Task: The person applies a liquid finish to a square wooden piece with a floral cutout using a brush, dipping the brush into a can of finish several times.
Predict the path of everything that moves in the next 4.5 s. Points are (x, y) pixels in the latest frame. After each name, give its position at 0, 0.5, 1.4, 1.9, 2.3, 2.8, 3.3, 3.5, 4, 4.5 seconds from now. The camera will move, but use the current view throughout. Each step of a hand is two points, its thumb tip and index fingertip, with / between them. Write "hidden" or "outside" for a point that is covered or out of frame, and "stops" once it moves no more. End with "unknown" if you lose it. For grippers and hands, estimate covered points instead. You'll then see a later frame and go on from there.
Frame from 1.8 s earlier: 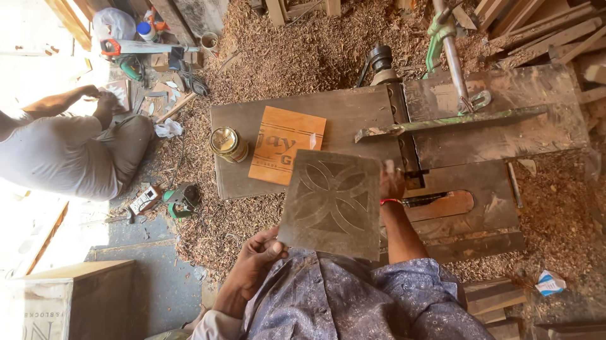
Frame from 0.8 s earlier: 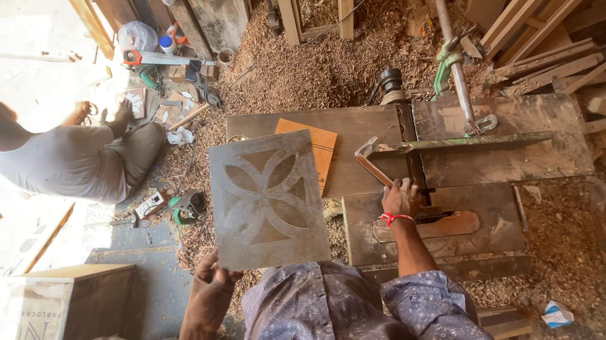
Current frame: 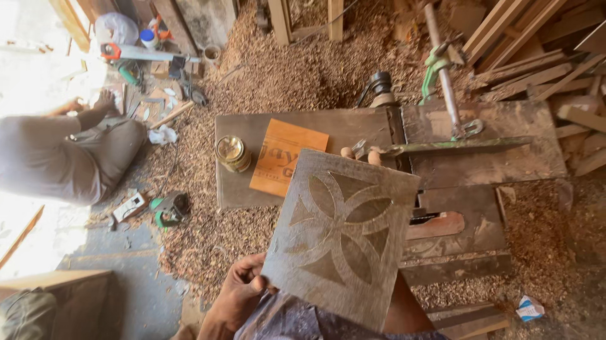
square laminate panel with floral cutout and tape: (341, 234) (348, 242) (327, 201) (340, 237) (345, 249) (339, 217) (339, 246) (332, 233) (330, 244) (318, 245)
left hand: (260, 278)/(270, 255) (231, 252)/(234, 249) (232, 241)/(236, 239) (232, 265)/(233, 256) (247, 264)/(241, 259) (267, 255)/(264, 243) (268, 257)/(262, 250) (265, 256)/(258, 248) (267, 266)/(261, 262) (275, 282)/(275, 275)
right hand: (359, 213)/(346, 192) (371, 215)/(372, 184) (381, 198)/(383, 180) (408, 218)/(414, 195) (390, 218)/(392, 203) (385, 211)/(386, 203) (379, 215)/(383, 202) (379, 214)/(382, 202) (370, 214)/(367, 202) (361, 259)/(356, 251)

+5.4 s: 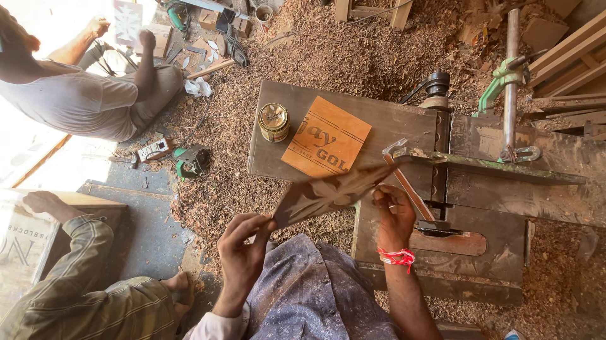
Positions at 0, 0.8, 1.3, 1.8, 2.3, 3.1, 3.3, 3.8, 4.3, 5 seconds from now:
square laminate panel with floral cutout and tape: (331, 194) (325, 194) (347, 206) (351, 209) (218, 255) (149, 183) (142, 145) (149, 145) (134, 144) (144, 138)
orange plywood square printed 'jay GOL': (326, 138) (326, 138) (326, 138) (326, 138) (326, 138) (314, 124) (308, 124) (289, 122) (165, 117) (177, 113)
left hand: (273, 226)/(271, 219) (278, 226)/(276, 221) (295, 238)/(289, 233) (300, 244)/(297, 239) (194, 277)/(198, 263) (115, 203)/(115, 201) (114, 161)/(113, 161) (122, 154)/(123, 153) (120, 155)/(121, 156) (126, 148)/(127, 147)
right hand: (376, 196)/(382, 188) (380, 197)/(384, 190) (396, 197)/(381, 192) (387, 197)/(370, 189) (351, 153)/(355, 143) (352, 175)/(342, 179) (340, 187)/(337, 181) (350, 209)/(352, 208) (250, 152)/(247, 155) (235, 136)/(233, 141)

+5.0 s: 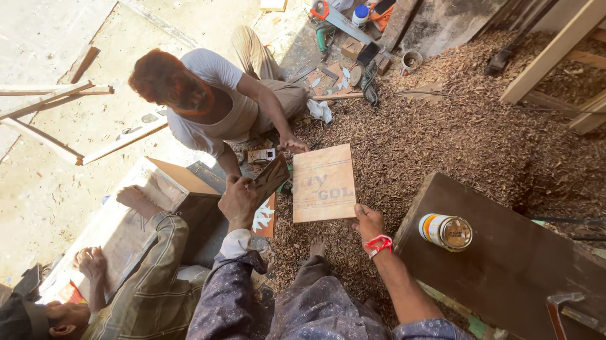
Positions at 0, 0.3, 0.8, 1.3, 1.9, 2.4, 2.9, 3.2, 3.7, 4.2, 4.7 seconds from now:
square laminate panel with floral cutout and tape: (271, 178) (252, 153) (224, 169) (215, 171) (250, 173) (278, 154) (332, 107) hidden hidden hidden (410, 122)
orange plywood square printed 'jay GOL': (324, 183) (325, 160) (325, 136) (316, 47) (316, 47) (316, 47) (316, 47) (316, 47) hidden hidden hidden
square laminate panel with taped floral inlay: (264, 216) (264, 216) (264, 216) (301, 101) (349, 207) (415, 277) (451, 325) outside outside hidden outside
left hand: (252, 184)/(252, 181) (232, 170)/(230, 169) (199, 201)/(194, 199) (186, 219)/(178, 216) (230, 190)/(226, 187) (256, 158)/(252, 156) (292, 138)/(284, 127) (342, 201)/(336, 194) (419, 303)/(410, 299) (419, 280)/(414, 267) (437, 316)/(429, 301)
right hand: (357, 206)/(350, 205) (355, 182)/(349, 181) (357, 162)/(346, 163) (331, 181)/(320, 184) (385, 252)/(375, 241) (441, 310)/(436, 299) outside outside outside/(480, 335) (491, 336)/(469, 317) outside

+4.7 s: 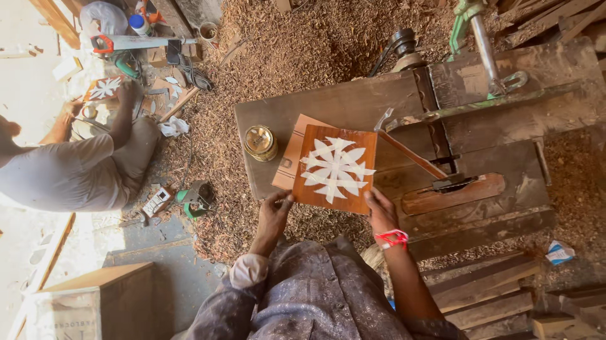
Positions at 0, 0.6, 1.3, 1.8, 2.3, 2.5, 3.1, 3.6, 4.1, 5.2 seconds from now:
square laminate panel with taped floral inlay: (335, 169) (352, 174) (456, 198) (484, 185) (514, 196) (433, 177) (378, 166) (330, 167) (322, 161) (332, 159)
orange plywood square printed 'Aja': (295, 153) (295, 155) (315, 158) (335, 158) (352, 179) (344, 177) (361, 168) (361, 168) hidden hidden
small tin can of finish: (260, 143) (260, 143) (260, 143) (260, 143) (260, 143) (260, 143) (260, 143) (260, 143) (260, 143) (312, 221)
round can lid: (259, 139) (259, 139) (259, 139) (259, 139) (259, 139) (259, 139) (259, 139) (259, 139) (259, 139) (324, 219)
left hand: (292, 197)/(292, 193) (294, 200)/(295, 192) (340, 222)/(338, 215) (322, 202)/(312, 192) (311, 221)/(304, 210) (312, 195)/(308, 189) (294, 200)/(289, 190) (288, 195)/(295, 191) (303, 208)/(301, 201) (340, 243)/(320, 191)
right hand: (367, 193)/(364, 187) (381, 206)/(374, 199) (463, 249)/(462, 232) (486, 236)/(484, 225) (495, 253)/(498, 239) (439, 225)/(434, 206) (409, 171)/(403, 162) (369, 176)/(359, 174) (362, 179)/(350, 173) (323, 247)/(338, 192)

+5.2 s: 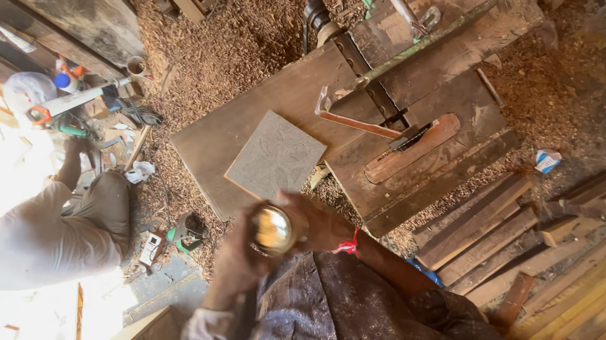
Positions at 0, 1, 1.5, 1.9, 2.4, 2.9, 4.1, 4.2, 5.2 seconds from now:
small tin can of finish: (276, 229) (299, 253) (330, 228) (345, 226) (291, 228) (290, 240) (290, 257) (289, 256) (261, 173)
round can lid: (271, 228) (282, 256) (203, 176) (209, 151) stops
flat grey spreader strip: (404, 138) (404, 138) (404, 138) (404, 138) (404, 138) hidden (402, 134) (412, 134) (299, 164)
left hand: (292, 247)/(259, 201) (286, 262)/(274, 229) (200, 176)/(200, 168) (219, 164)/(209, 155) (312, 267)/(287, 209) (312, 260)/(279, 221) (315, 272)/(269, 248) (314, 272)/(268, 248) (258, 191)/(243, 156)
right hand: (289, 252)/(287, 194) (300, 275)/(293, 225) (319, 253)/(315, 230) (333, 252)/(332, 230) (295, 261)/(289, 207) (380, 138)/(375, 142) (414, 141)/(414, 135) (421, 132)/(422, 128) (321, 168)/(323, 157)

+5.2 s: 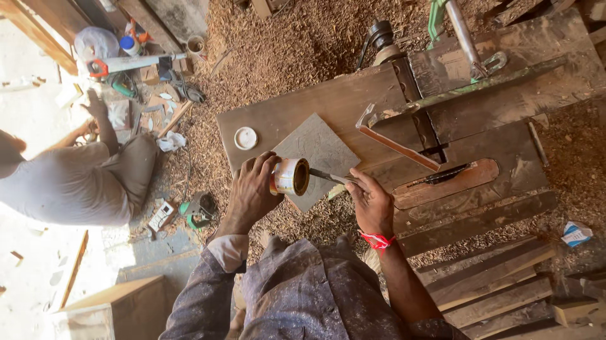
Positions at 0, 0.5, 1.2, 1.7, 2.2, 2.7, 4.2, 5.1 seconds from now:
small tin can of finish: (290, 177) (296, 163) (305, 167) (306, 165) (305, 151) (289, 111) stops
flat grey spreader strip: (333, 178) (315, 157) (318, 159) (320, 166) (326, 161) (332, 140) hidden (335, 126)
left hand: (283, 193)/(278, 156) (289, 182)/(289, 142) (296, 183)/(300, 147) (301, 181)/(302, 145) (305, 168)/(292, 131) (297, 127)/(276, 96) (300, 191)/(282, 167) (308, 142)/(304, 128)
right hand: (350, 186)/(353, 176) (329, 167)/(327, 159) (332, 165)/(332, 159) (333, 169)/(331, 167) (348, 166)/(344, 163) (351, 150)/(351, 146) (360, 158)/(356, 155) (354, 139)/(351, 135)

